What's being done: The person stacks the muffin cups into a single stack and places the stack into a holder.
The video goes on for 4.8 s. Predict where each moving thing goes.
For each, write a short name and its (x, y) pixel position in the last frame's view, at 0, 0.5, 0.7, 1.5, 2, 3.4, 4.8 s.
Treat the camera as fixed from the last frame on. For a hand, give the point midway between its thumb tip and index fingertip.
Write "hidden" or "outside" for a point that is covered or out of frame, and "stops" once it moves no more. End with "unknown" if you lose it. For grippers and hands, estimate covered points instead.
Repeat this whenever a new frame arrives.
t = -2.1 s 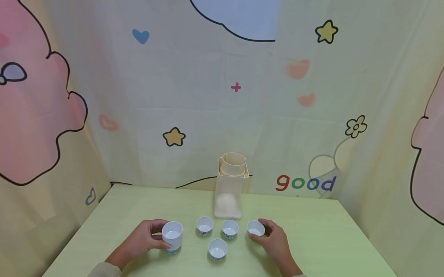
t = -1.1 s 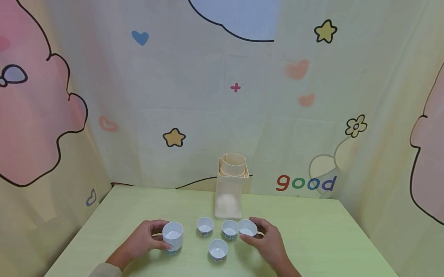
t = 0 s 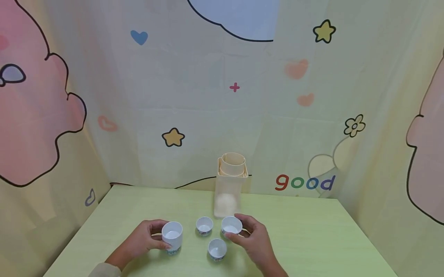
white muffin cup with blue pattern: (232, 226) (222, 225) (218, 224) (201, 220) (192, 219) (174, 221) (172, 228)
right hand: (231, 218) (223, 218) (219, 218) (204, 213) (196, 212) (180, 213) (178, 220)

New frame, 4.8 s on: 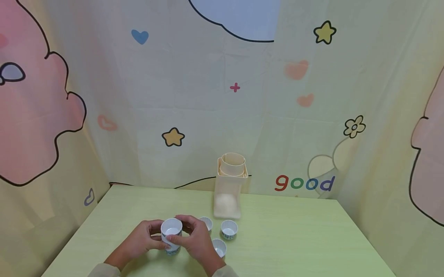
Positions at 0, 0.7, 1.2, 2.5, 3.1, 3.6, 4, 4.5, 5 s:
right hand: (177, 220) (177, 223) (177, 224) (198, 224) (215, 229) (218, 237) (217, 239) stops

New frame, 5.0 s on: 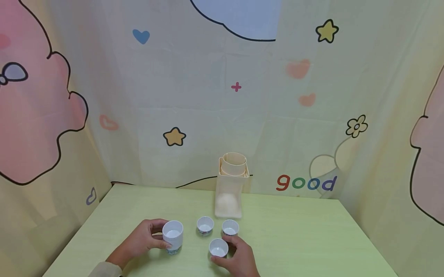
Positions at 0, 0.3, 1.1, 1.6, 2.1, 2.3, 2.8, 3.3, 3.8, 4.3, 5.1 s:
white muffin cup with blue pattern: (219, 249) (219, 249) (215, 244) (210, 239) (202, 231) (199, 227) (190, 221) (180, 220) (173, 222) (172, 225) (173, 230)
right hand: (219, 241) (219, 241) (217, 237) (211, 230) (204, 223) (201, 220) (193, 214) (183, 212) (178, 214) (176, 217) (177, 221)

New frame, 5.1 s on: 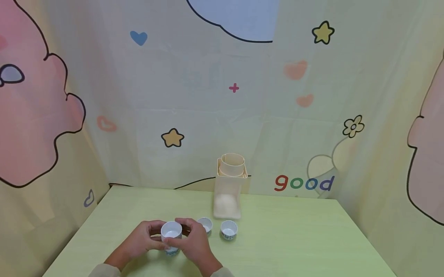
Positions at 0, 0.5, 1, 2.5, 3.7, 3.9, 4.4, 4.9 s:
right hand: (176, 223) (176, 224) (177, 224) (211, 215) (230, 221) stops

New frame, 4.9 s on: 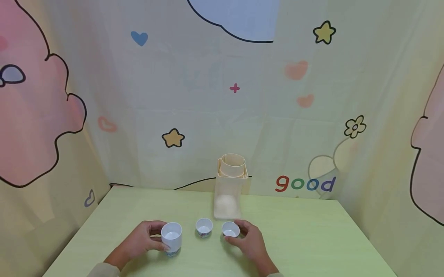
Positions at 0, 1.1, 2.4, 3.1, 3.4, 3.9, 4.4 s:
white muffin cup with blue pattern: (231, 230) (223, 229) (189, 225) (175, 224) (172, 224) (173, 225) (172, 230)
right hand: (231, 224) (223, 221) (193, 218) (180, 216) (178, 217) (178, 218) (177, 223)

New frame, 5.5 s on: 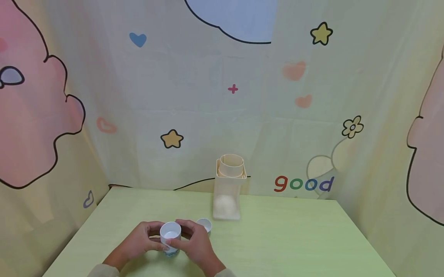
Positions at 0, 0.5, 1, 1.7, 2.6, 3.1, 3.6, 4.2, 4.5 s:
right hand: (177, 224) (185, 223) (203, 215) (206, 219) stops

